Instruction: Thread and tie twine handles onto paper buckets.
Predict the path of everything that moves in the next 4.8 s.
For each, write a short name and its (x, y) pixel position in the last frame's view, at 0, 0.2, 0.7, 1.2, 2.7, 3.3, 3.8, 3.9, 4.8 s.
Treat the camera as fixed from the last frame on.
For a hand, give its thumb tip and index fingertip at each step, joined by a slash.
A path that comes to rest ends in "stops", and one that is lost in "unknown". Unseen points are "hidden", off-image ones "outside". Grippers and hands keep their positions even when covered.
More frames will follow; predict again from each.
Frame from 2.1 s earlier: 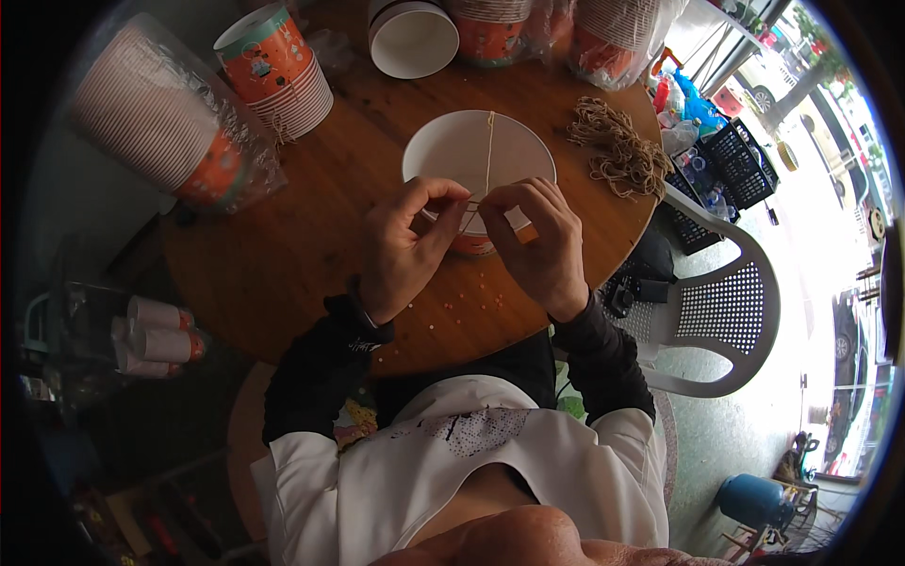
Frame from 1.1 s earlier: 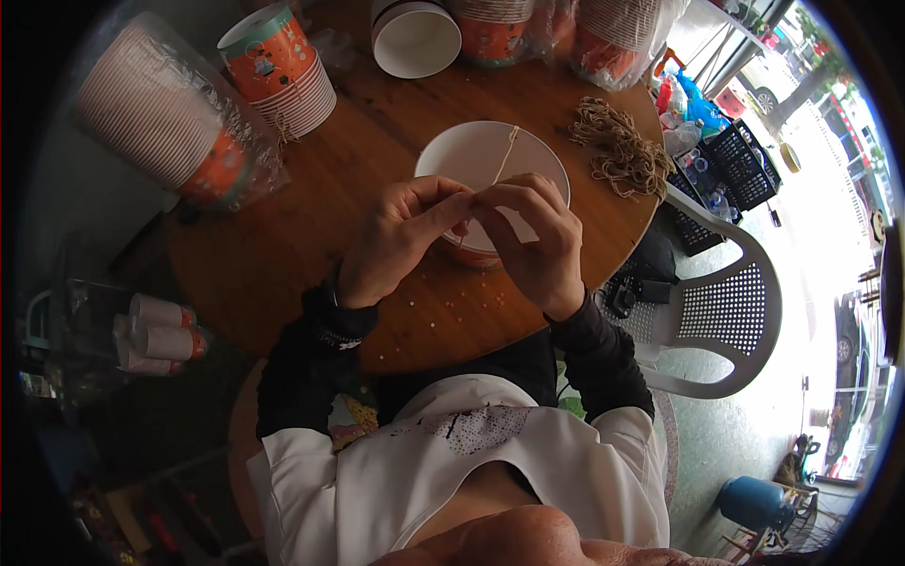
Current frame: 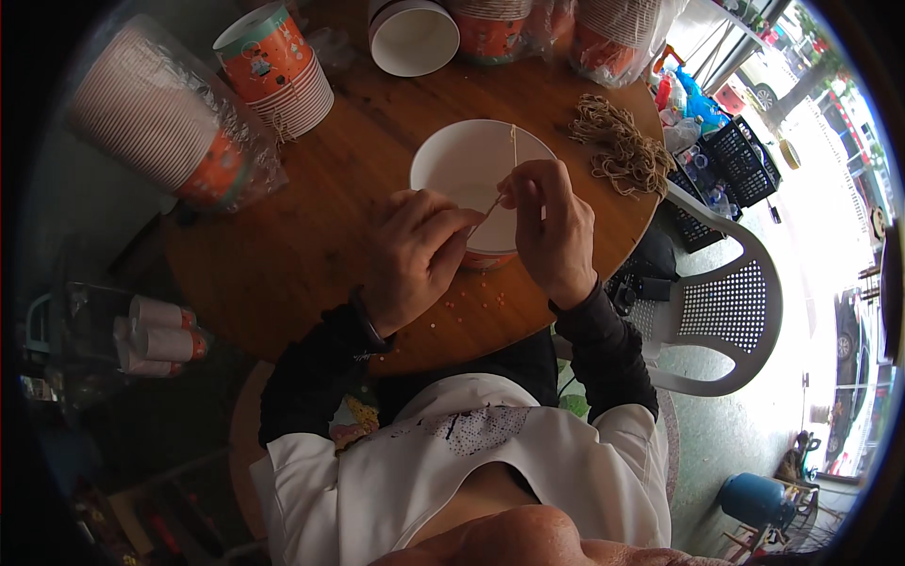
orange Halloween paper bucket: (484, 184) (484, 184) (497, 186) (514, 204) (249, 32) (270, 51) (263, 51) stops
orange Halloween paper bucket: (414, 40) (414, 40) (414, 40) (414, 40) (414, 40) (414, 40) (414, 40) (414, 39) (435, 60)
short piece of twine: (506, 187) (503, 187) (516, 185) (582, 146) hidden hidden hidden hidden hidden
left hand: (456, 225)/(477, 216) (464, 228)/(477, 214) (496, 212)/(493, 201) (477, 245)/(469, 245) (242, 70)/(247, 74) (261, 42)/(247, 23) (379, 56)/(364, 40) (377, 49)/(363, 40) (394, 66)/(382, 65)
right hand: (518, 180)/(520, 174) (513, 180)/(515, 174) (518, 194)/(517, 184) (607, 149)/(605, 138) (557, 251)/(555, 242) (556, 250)/(554, 245) (557, 254)/(555, 246) (554, 255)/(553, 247) (555, 245)/(555, 240)

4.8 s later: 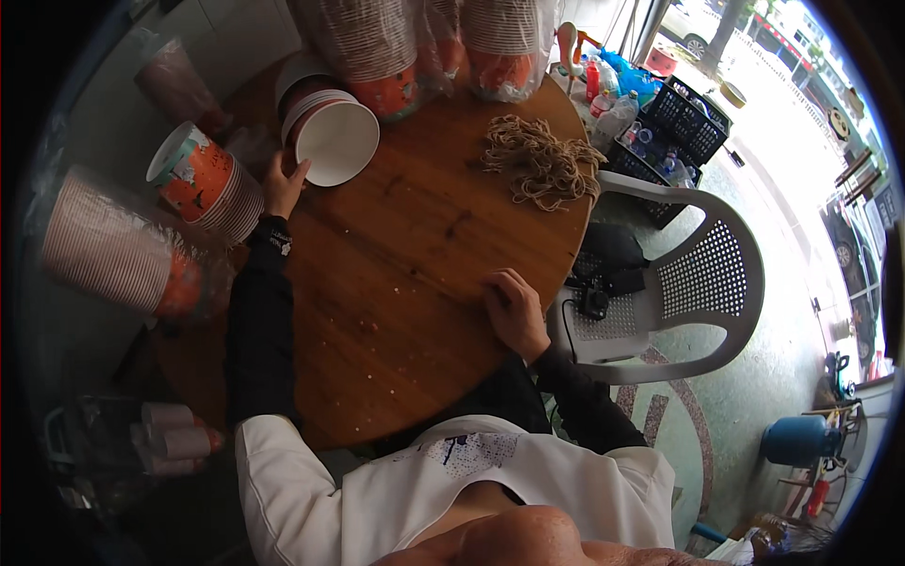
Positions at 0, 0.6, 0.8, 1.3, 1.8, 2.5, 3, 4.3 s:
short piece of twine: hidden hidden hidden (534, 209) (477, 204) (404, 182) (438, 184) (455, 186)
left hand: (307, 153)/(298, 153) (289, 159)/(289, 158) (290, 158)/(285, 160) (311, 188)/(309, 187) (427, 217)/(427, 211) (353, 192)/(359, 197) (355, 220)/(364, 222) (366, 194)/(362, 192)
right hand: (490, 286)/(488, 281) (485, 297)/(482, 288) (506, 284)/(505, 274) (537, 228)/(543, 226) (429, 215)/(429, 210) (483, 146)/(487, 146) (379, 219)/(382, 216) (390, 193)/(391, 190)

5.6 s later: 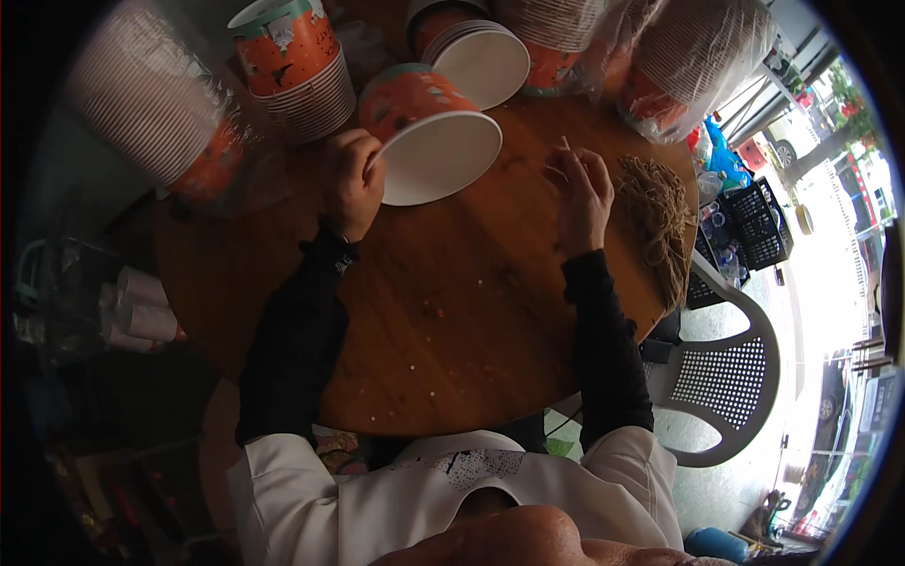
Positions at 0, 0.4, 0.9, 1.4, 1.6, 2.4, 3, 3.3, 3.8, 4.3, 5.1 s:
orange Halloween paper bucket: (428, 134) (410, 142) (416, 115) (446, 134) (446, 135) (445, 137) (442, 142) (439, 144) (446, 134) (450, 123) (403, 130)
short piece of twine: (568, 150) (573, 188) (562, 203) (562, 205) (558, 204) (558, 206) (558, 207) (557, 205) (560, 202) (572, 200) (505, 206)
left hand: (376, 145)/(376, 139) (412, 162)/(433, 157) (435, 179)/(420, 151) (450, 201)/(442, 198) (451, 206)/(444, 202) (453, 214)/(447, 211) (458, 206)/(462, 184) (459, 201)/(463, 185) (470, 206)/(474, 197) (473, 158)/(476, 143) (475, 162)/(473, 163)
right hand: (570, 156)/(565, 153) (502, 191)/(498, 187) (483, 186)/(478, 189) (477, 196)/(476, 195) (476, 198)/(475, 196) (479, 202)/(477, 197) (476, 198)/(476, 197) (475, 200)/(474, 198) (469, 199)/(471, 188) (496, 192)/(493, 182) (505, 204)/(503, 198)

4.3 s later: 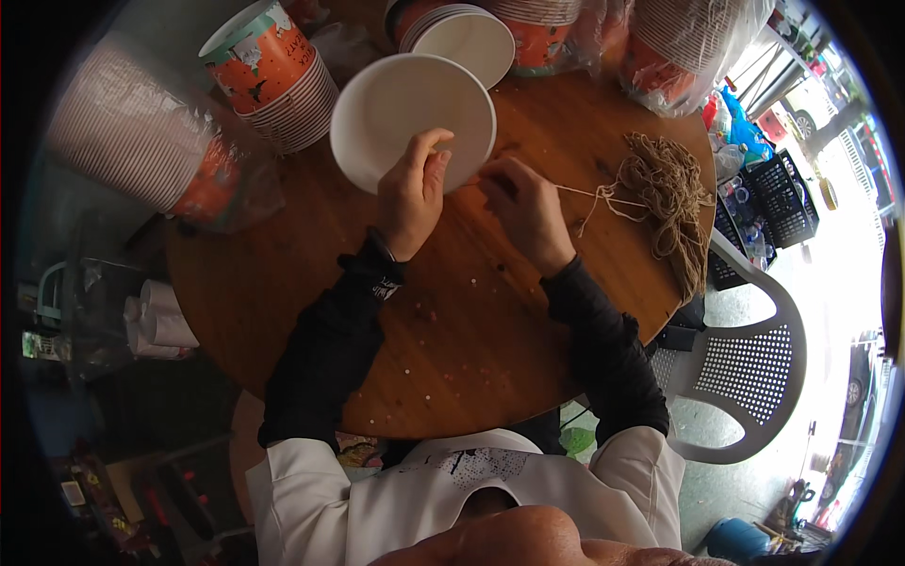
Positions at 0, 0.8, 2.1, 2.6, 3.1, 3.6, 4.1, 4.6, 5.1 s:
orange Halloween paper bucket: (413, 123) (369, 135) (378, 145) (381, 147) (376, 147) (362, 150) (386, 146) (385, 146) (406, 141)
short piece of twine: (566, 188) (495, 200) (497, 186) (494, 176) (497, 184) (501, 154) (517, 179) (502, 186) (511, 185)
left hand: (453, 153)/(454, 138) (459, 156)/(458, 158) (470, 158)/(475, 162) (473, 163)/(478, 167) (479, 169)/(477, 160) (465, 156)/(463, 152) (479, 160)/(482, 157) (487, 176)/(485, 172) (475, 164)/(477, 168)
right hand: (485, 186)/(482, 175) (492, 198)/(491, 193) (508, 155)/(507, 146) (492, 172)/(490, 163) (507, 159)/(508, 161) (525, 150)/(531, 151) (495, 174)/(499, 165) (498, 167)/(501, 159) (492, 173)/(493, 162)

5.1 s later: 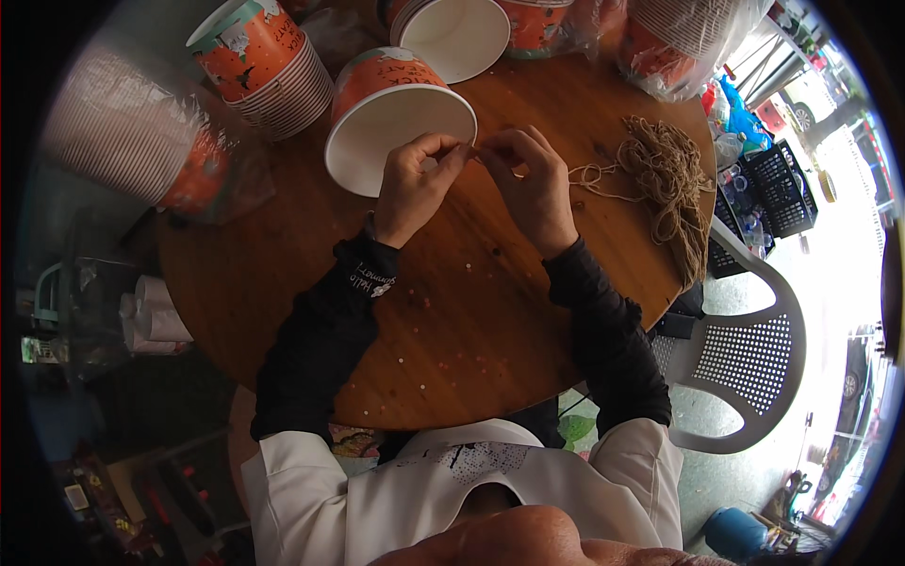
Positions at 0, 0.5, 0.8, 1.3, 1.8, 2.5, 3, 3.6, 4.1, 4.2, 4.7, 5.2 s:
orange Halloween paper bucket: (397, 123) (384, 123) (383, 125) (379, 125) (397, 126) (400, 127) (411, 125) (416, 125) (420, 128) (413, 126) (388, 160) (413, 131)
short piece of twine: (506, 167) (507, 169) (508, 174) (509, 172) (502, 170) (491, 157) (497, 157) (533, 175) (596, 159) (597, 160) (496, 161) (541, 187)
left hand: (468, 146)/(471, 150) (468, 145)/(465, 144) (470, 149)/(469, 144) (470, 154)/(475, 155) (468, 148)/(477, 155) (454, 150)/(451, 148) (486, 162)/(483, 149) (489, 178)/(485, 174) (483, 186)/(485, 180) (469, 189)/(475, 182) (291, 151)/(308, 156) (327, 180)/(345, 160)
right hand: (487, 154)/(488, 143) (488, 158)/(493, 153) (485, 160)/(488, 153) (490, 155)/(490, 148) (488, 159)/(488, 145) (513, 141)/(511, 141) (503, 150)/(502, 148) (587, 115)/(586, 110) (678, 117)/(676, 117) (674, 115)/(671, 113) (550, 142)/(551, 132) (623, 110)/(583, 111)

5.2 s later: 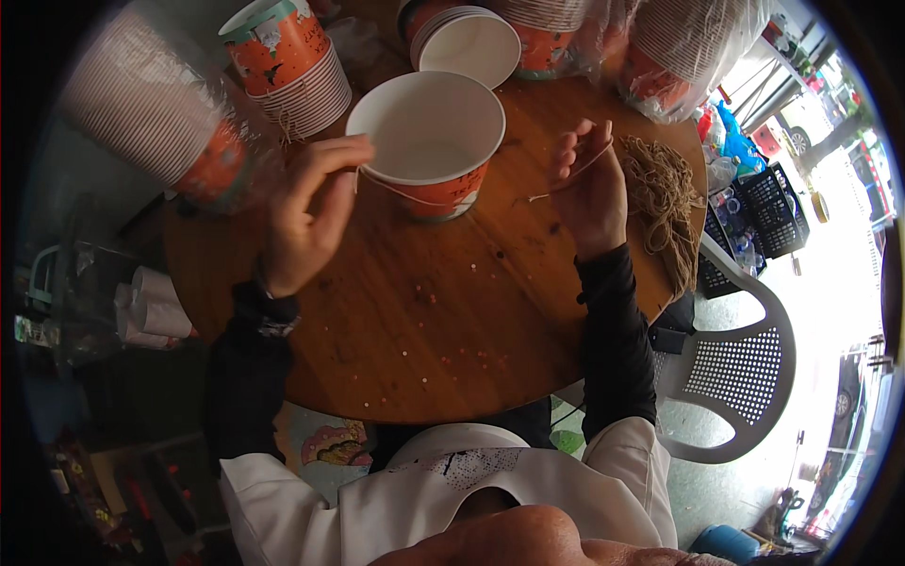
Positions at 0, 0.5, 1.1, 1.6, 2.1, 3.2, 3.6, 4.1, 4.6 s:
orange Halloween paper bucket: (427, 141) (427, 141) (427, 141) (427, 141) (427, 141) (427, 141) (470, 133) (429, 149) (418, 147)
short piece of twine: (544, 194) (520, 204) (528, 188) (509, 182) (509, 182) (577, 162) (534, 143) (471, 147) (454, 146)
left hand: (353, 170)/(373, 153) (491, 179)/(492, 184) (499, 154)/(493, 154) (509, 152)/(497, 156) (508, 158)/(497, 155) (535, 206)/(533, 188) (496, 183)/(491, 163) (459, 199)/(460, 150) (424, 200)/(434, 172)
right hand: (619, 126)/(585, 126) (572, 143)/(507, 142) (538, 154)/(489, 136) (521, 165)/(511, 152) (526, 162)/(525, 158) (645, 146)/(635, 142) (608, 123)/(599, 123) (550, 137)/(541, 141) (539, 149)/(527, 151)

